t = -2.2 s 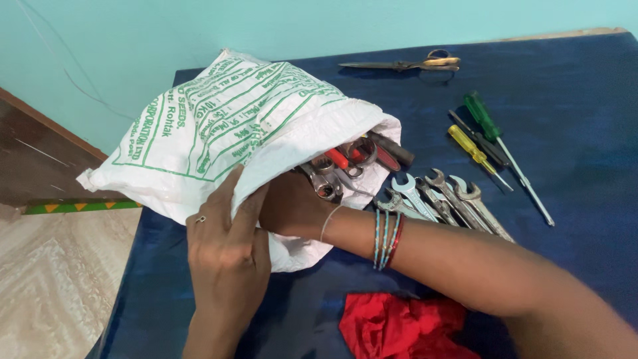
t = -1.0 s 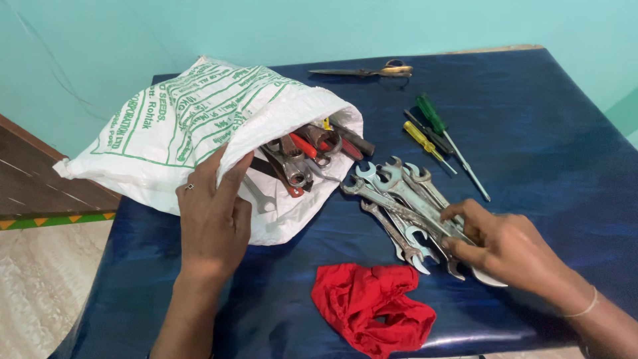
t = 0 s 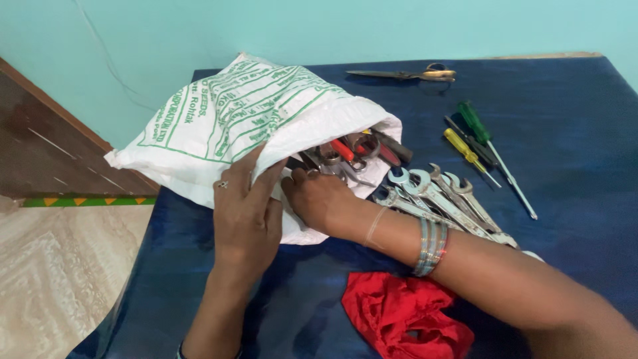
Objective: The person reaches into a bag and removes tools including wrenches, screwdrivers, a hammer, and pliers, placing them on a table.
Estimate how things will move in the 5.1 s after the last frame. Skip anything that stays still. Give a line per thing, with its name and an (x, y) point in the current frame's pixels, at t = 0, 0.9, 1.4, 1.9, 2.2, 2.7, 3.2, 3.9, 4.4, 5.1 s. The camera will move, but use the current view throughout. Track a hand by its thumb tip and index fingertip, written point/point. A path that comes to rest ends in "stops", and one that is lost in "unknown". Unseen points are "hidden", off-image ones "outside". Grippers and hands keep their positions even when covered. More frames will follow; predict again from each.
white woven sack with green print: (254, 132) (246, 135) (242, 141) (239, 141) (240, 141) (238, 141) (247, 144) (261, 138) stops
large silver open-end wrench: (467, 219) (467, 219) (467, 219) (467, 219) (467, 219) (467, 219) (467, 219) (467, 219) (475, 234) (466, 241)
shiny slim open-end wrench: hidden hidden hidden hidden hidden hidden (435, 229) (521, 208) (519, 221) (519, 221)
left hand: (269, 200)/(282, 161) (270, 204)/(280, 159) (269, 200)/(280, 161) (266, 202)/(278, 158) (268, 204)/(281, 161) (270, 203)/(282, 159) (308, 212)/(321, 178) (350, 239)/(368, 215) (296, 200)/(305, 185) (269, 200)/(285, 159)
right hand: (297, 202)/(293, 190) (293, 203)/(291, 192) (287, 196)/(290, 191) (305, 179)/(303, 163) (308, 176)/(309, 166) (308, 183)/(307, 167) (451, 221)/(442, 225) (523, 229)/(524, 219) (505, 268)/(532, 255) (513, 268)/(513, 287)

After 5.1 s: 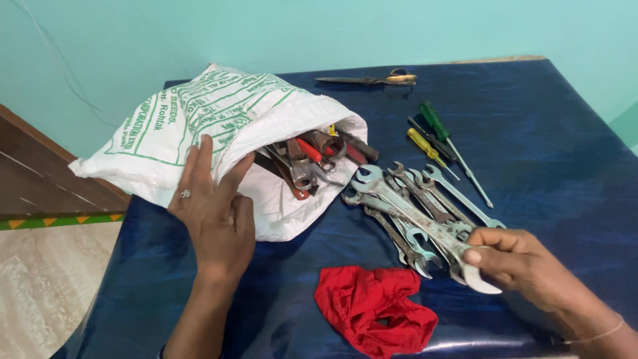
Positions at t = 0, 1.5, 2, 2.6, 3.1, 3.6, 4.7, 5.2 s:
white woven sack with green print: (221, 140) (218, 140) (217, 142) (216, 142) (211, 141) (207, 143) (213, 143) (219, 140)
large silver open-end wrench: (424, 226) (257, 185) (257, 185) (257, 185) hidden hidden hidden hidden
long tarnished open-end wrench: (394, 211) (394, 211) (394, 215) (403, 214) (274, 182) hidden hidden hidden
left hand: (237, 198)/(250, 157) (249, 206)/(258, 154) (251, 202)/(256, 154) (243, 203)/(250, 155) stops
right hand: (469, 250)/(471, 268) (423, 191)/(411, 182) (428, 246)/(430, 218) (434, 238)/(439, 223) (286, 189)/(283, 175) (264, 211)/(249, 190) (413, 185)/(404, 168) (442, 203)/(437, 192)

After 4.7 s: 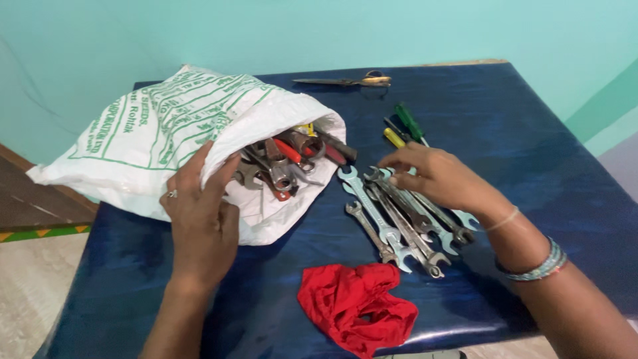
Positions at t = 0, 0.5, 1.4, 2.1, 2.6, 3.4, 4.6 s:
shiny slim open-end wrench: (449, 204) (450, 198) (452, 190) (415, 204) (311, 203) hidden hidden
dark steel combination wrench: (404, 227) (404, 227) (404, 227) (404, 227) (404, 227) hidden (417, 210)
right hand: (394, 182)/(385, 165) (422, 198)/(417, 188) (444, 200)/(452, 198) (403, 212)/(406, 215) (334, 211)/(339, 213) (289, 184)/(285, 175) (404, 201)/(400, 197)

